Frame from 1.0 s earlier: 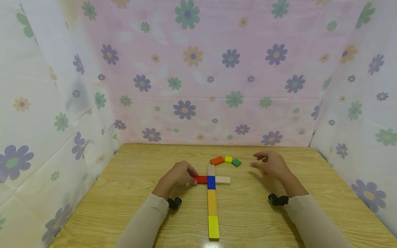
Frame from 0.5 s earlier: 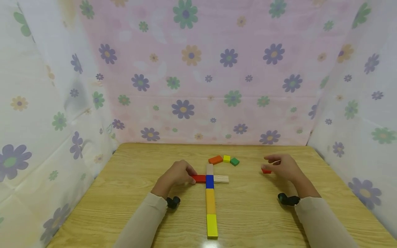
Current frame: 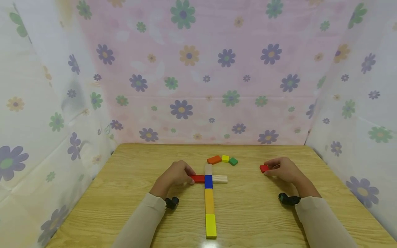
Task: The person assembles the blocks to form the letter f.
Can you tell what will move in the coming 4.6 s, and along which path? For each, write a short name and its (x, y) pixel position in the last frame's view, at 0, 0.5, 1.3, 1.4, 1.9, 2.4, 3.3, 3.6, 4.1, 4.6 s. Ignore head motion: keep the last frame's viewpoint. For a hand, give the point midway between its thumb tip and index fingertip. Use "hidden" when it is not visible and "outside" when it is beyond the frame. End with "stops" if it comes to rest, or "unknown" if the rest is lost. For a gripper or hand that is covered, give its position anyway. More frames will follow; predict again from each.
small red wooden block: (264, 168) (264, 168) (259, 166) (257, 166) (251, 165) (246, 165) (241, 168) stops
right hand: (268, 169) (268, 169) (263, 167) (261, 166) (255, 166) (251, 165) (245, 168) stops

